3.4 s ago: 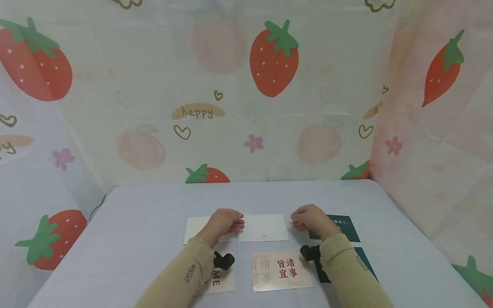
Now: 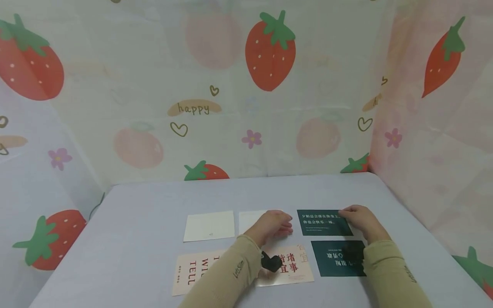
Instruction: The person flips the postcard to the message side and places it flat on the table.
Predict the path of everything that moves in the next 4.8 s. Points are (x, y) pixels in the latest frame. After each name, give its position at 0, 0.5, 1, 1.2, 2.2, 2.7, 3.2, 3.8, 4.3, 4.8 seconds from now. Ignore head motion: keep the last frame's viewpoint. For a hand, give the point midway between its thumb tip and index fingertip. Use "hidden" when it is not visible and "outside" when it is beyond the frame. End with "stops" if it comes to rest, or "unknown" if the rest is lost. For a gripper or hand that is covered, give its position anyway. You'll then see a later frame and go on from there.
dark green postcard with two long lines of Chinese text and a white back: (324, 222) (320, 223) (317, 224) (317, 224) (317, 223) (318, 223) (317, 221) (314, 218) (310, 213) (309, 212)

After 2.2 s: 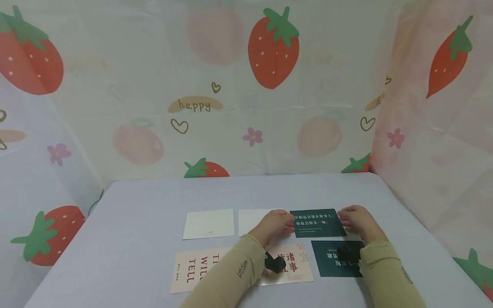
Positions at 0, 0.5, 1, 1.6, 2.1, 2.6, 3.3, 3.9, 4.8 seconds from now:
dark green postcard with two long lines of Chinese text and a white back: (317, 222) (318, 223) (318, 221) (315, 218) (311, 213) stops
left hand: (289, 215) (289, 215) (288, 215) (285, 211) (282, 210) (281, 208) stops

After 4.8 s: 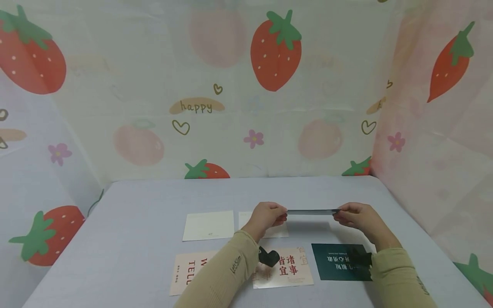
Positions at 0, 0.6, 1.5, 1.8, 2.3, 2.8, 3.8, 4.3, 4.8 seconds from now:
dark green postcard with two long lines of Chinese text and a white back: (312, 212) (312, 215) (310, 214) (309, 212) (307, 211) (311, 212) (316, 219) (315, 222) (313, 223)
right hand: (328, 208) (327, 208) (325, 209) (324, 208) (322, 208) (326, 207) (331, 216) (329, 219) (328, 219)

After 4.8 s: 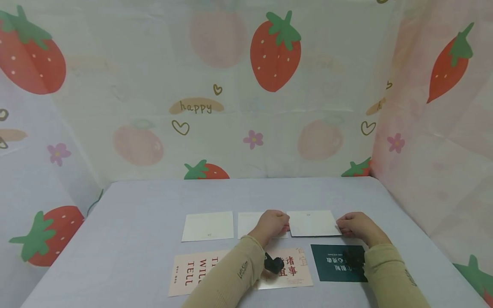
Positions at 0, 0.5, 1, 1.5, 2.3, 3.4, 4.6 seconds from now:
left hand: (283, 215) (284, 214) (285, 214) (286, 215) (293, 228) (304, 237) (305, 238)
right hand: (328, 220) (328, 220) (329, 220) (333, 217) (349, 228) (359, 233) (353, 242)

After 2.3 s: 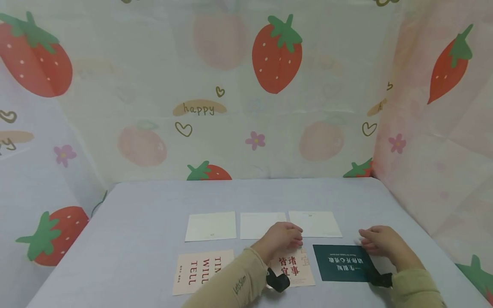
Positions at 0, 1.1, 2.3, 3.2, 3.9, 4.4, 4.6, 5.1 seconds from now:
dark green postcard with a short Chinese phrase and a white back: (344, 263) (344, 263) (345, 261) (343, 253) (339, 243) (336, 239) (335, 236) (334, 234)
left hand: (295, 228) (306, 237) (306, 238) (303, 231) stops
right hand: (351, 228) (361, 234) (355, 242) (352, 233) (350, 228) stops

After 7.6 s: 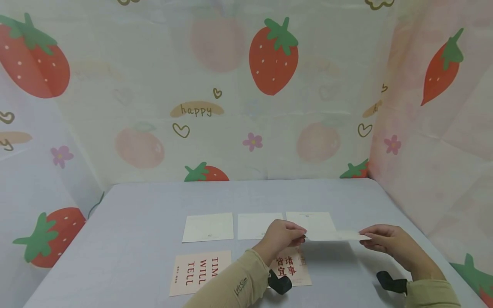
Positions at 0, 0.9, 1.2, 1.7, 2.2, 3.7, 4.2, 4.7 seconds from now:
dark green postcard with a short Chinese phrase and a white back: (334, 235) (332, 239) (332, 240) (333, 243) (332, 243) (338, 253) stops
left hand: (299, 227) (298, 230) (297, 230) (298, 232) (296, 231) (302, 235) stops
right hand: (351, 229) (347, 233) (347, 235) (348, 237) (348, 239) (353, 247) stops

